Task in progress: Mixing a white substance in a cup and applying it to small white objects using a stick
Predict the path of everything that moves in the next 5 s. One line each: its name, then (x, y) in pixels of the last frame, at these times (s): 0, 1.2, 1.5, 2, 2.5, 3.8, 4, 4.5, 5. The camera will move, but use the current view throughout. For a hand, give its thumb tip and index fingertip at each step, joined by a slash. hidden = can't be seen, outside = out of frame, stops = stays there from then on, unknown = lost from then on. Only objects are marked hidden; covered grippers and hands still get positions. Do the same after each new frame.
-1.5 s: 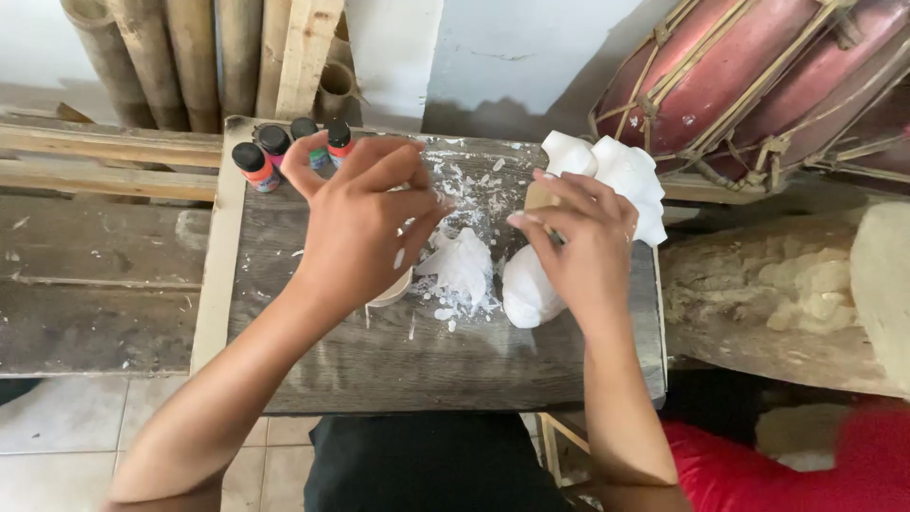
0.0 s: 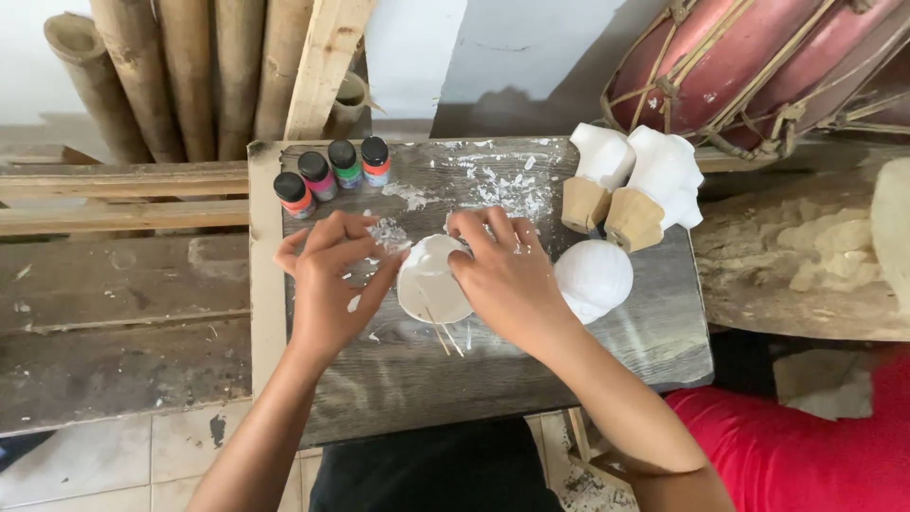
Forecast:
thin white-coated brush: hidden (465, 288) (514, 270) (590, 272) (558, 284) (513, 309) (543, 296) (515, 305) (514, 312)
left hand: (400, 259)/(384, 272) (403, 283)/(387, 289) (386, 270)/(388, 269) (370, 278)/(369, 255) (361, 295)/(358, 266) (371, 306)/(375, 277) stops
right hand: (464, 274)/(470, 271) (466, 289)/(450, 292) (572, 259)/(562, 248) (633, 275)/(628, 269) (594, 288)/(585, 284) (542, 325)/(532, 322) (568, 307)/(556, 303) (543, 324)/(532, 320) (540, 327)/(529, 325)

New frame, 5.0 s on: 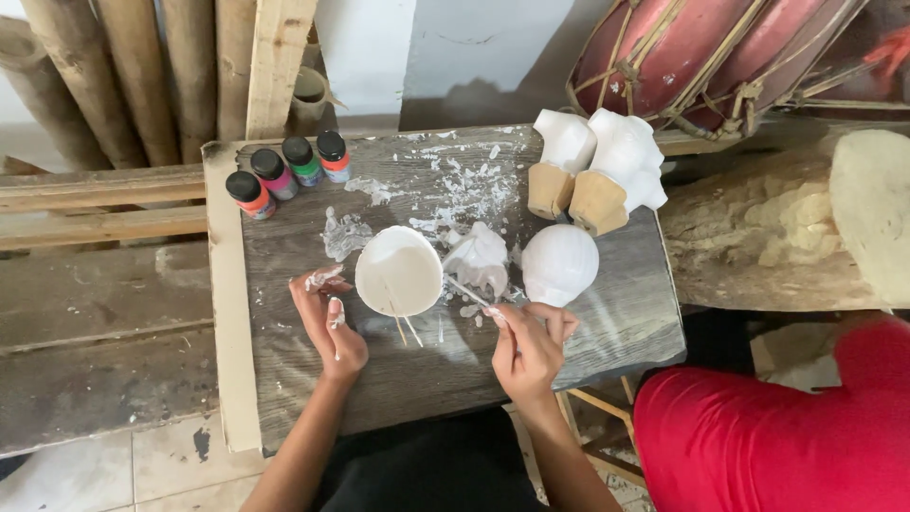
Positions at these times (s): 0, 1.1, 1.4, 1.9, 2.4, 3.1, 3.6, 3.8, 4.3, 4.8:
thin white-coated brush: (476, 299) (512, 289) (514, 293) (501, 292) (478, 304) (496, 294) (510, 296) (518, 293) (518, 296) (520, 273)
right hand: (503, 312)/(491, 311) (539, 308)/(529, 304) (541, 310)/(532, 307) (530, 315)/(519, 313) (504, 323)/(492, 320) (519, 313)/(508, 307) (538, 308)/(526, 307) (548, 303)/(535, 302) (550, 307)/(532, 302) (565, 287)/(543, 285)

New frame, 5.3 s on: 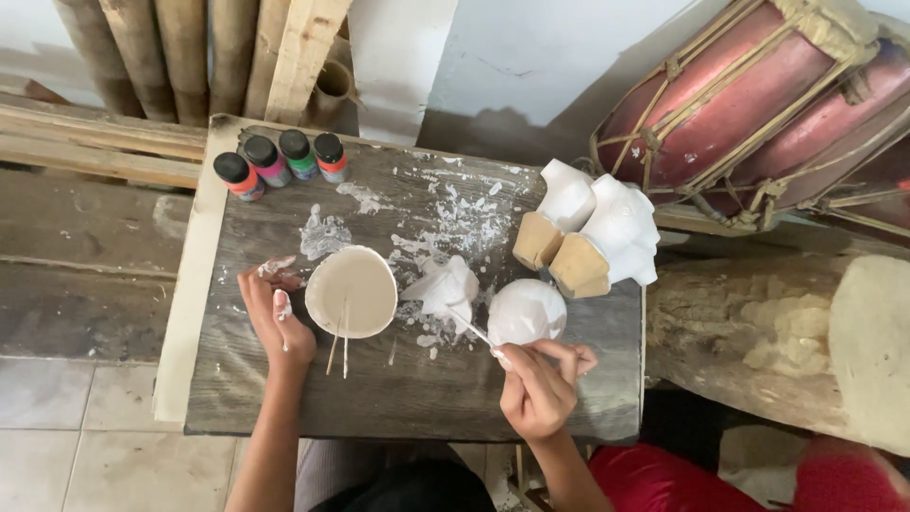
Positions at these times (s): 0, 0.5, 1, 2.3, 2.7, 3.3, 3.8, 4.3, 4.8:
white plastic cup: (351, 292) (351, 289) (348, 291) (379, 275) (367, 267) (363, 269) (356, 265) stops
thin white-coated brush: (481, 334) (488, 341) (508, 331) (471, 274) (489, 272) (464, 270) (462, 274) (462, 269) (467, 280)
left hand: (273, 294)/(292, 271) (289, 321)/(300, 271) (386, 335)/(304, 264) (400, 317)/(335, 230) (394, 311)/(351, 245) (389, 317)/(332, 246) (387, 316)/(310, 248) (386, 314)/(305, 244) (391, 315)/(320, 242)
right hand: (516, 360)/(500, 351) (527, 379)/(519, 365) (561, 370)/(549, 353) (541, 265)/(528, 267) (547, 265)/(534, 268) (498, 268)/(487, 269) (484, 268)/(473, 270) (493, 263)/(481, 265) (494, 273)/(484, 276)

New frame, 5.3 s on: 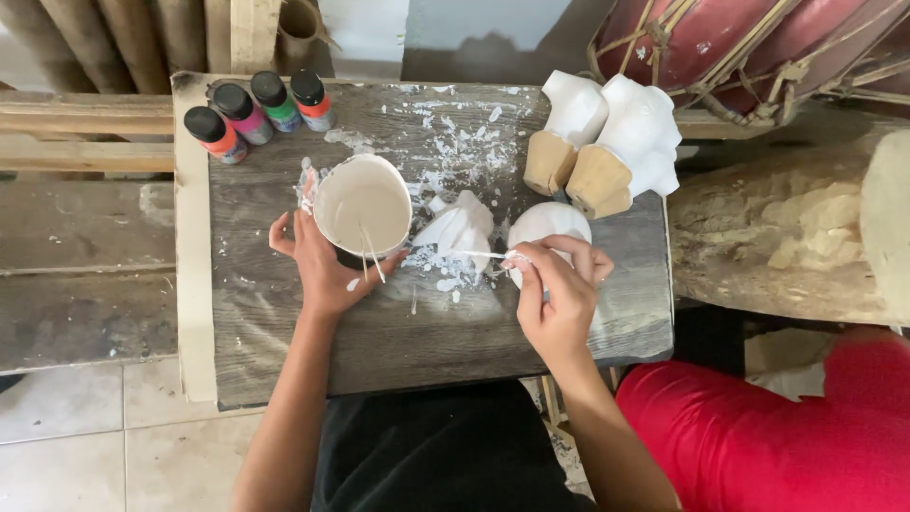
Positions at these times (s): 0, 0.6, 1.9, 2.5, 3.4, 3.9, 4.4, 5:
white plastic cup: (363, 208) (362, 208) (360, 208) (379, 245) (425, 280) (416, 258) (375, 215) (354, 207)
thin white-coated brush: (488, 255) (524, 249) (526, 235) (523, 273) (472, 282) (511, 265) (530, 253) (520, 247)
left hand: (410, 259)/(320, 191) (409, 259)/(326, 198) (407, 260)/(323, 184) (401, 279)/(341, 218) (399, 268)/(391, 235) (440, 309)/(373, 216) (414, 261)/(338, 197) (404, 253)/(317, 189)
right hand: (524, 253)/(511, 258) (562, 258)/(548, 257) (567, 245)/(552, 244) (575, 287)/(554, 278) (489, 285)/(479, 279) (588, 270)/(571, 265) (598, 263)/(587, 261) (559, 260)/(547, 259)

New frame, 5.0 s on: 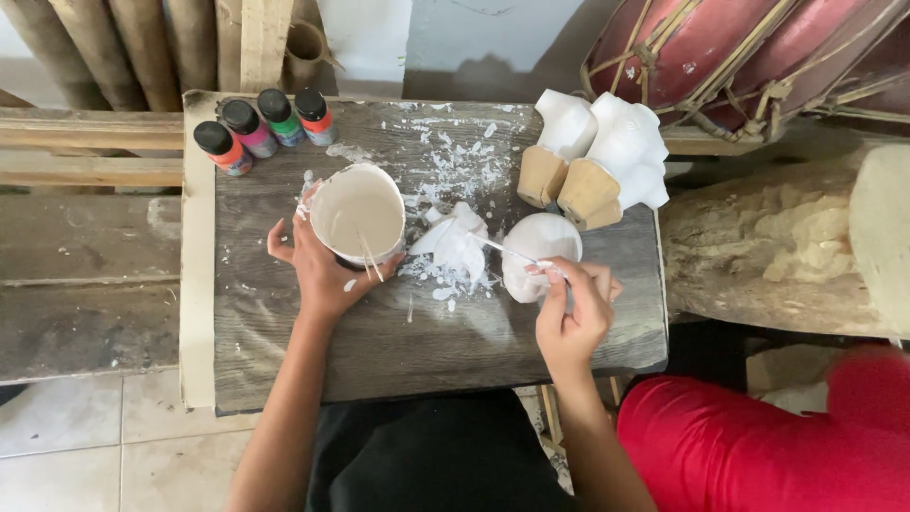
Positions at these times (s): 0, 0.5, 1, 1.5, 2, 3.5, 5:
thin white-coated brush: (515, 253) (504, 260) (502, 266) (483, 290) (490, 288) (503, 224) (492, 174)
left hand: (405, 260)/(322, 197) (391, 277)/(304, 233) (388, 276)/(297, 230) (387, 273)/(298, 227) (386, 273)/(299, 227) (445, 307)/(427, 318) (463, 248)/(466, 253)
right hand: (553, 266)/(541, 265) (543, 268)/(533, 264) (532, 282)/(519, 278) (512, 301)/(500, 300) (518, 302)/(503, 299) (531, 216)/(521, 228) (517, 150)/(503, 161)

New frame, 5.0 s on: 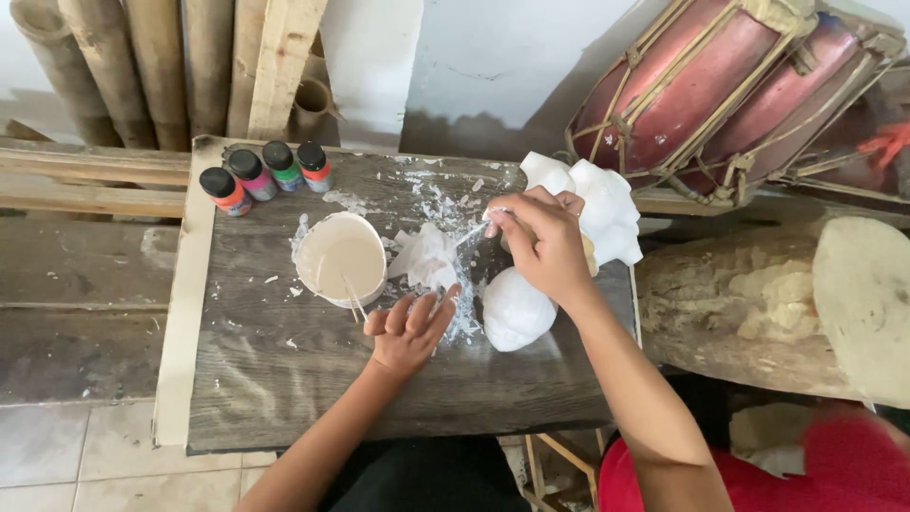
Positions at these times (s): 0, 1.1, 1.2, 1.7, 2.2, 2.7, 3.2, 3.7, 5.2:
thin white-coated brush: (475, 230) (455, 206) (447, 206) (461, 210) (463, 210) (459, 205) (456, 198) (453, 196) (464, 266)
left hand: (447, 296)/(450, 301) (348, 316)/(312, 312) (335, 306)/(299, 297) (304, 301)/(278, 281) (308, 299)/(289, 279) (341, 330)/(295, 288) (349, 329)/(295, 298) stops
right hand: (498, 211)/(485, 219) (463, 183)/(457, 191) (459, 183)/(453, 196) (473, 192)/(465, 203) (478, 195)/(469, 199) (474, 185)/(465, 192) (476, 172)/(468, 176) (468, 169)/(459, 177) (489, 259)/(478, 269)

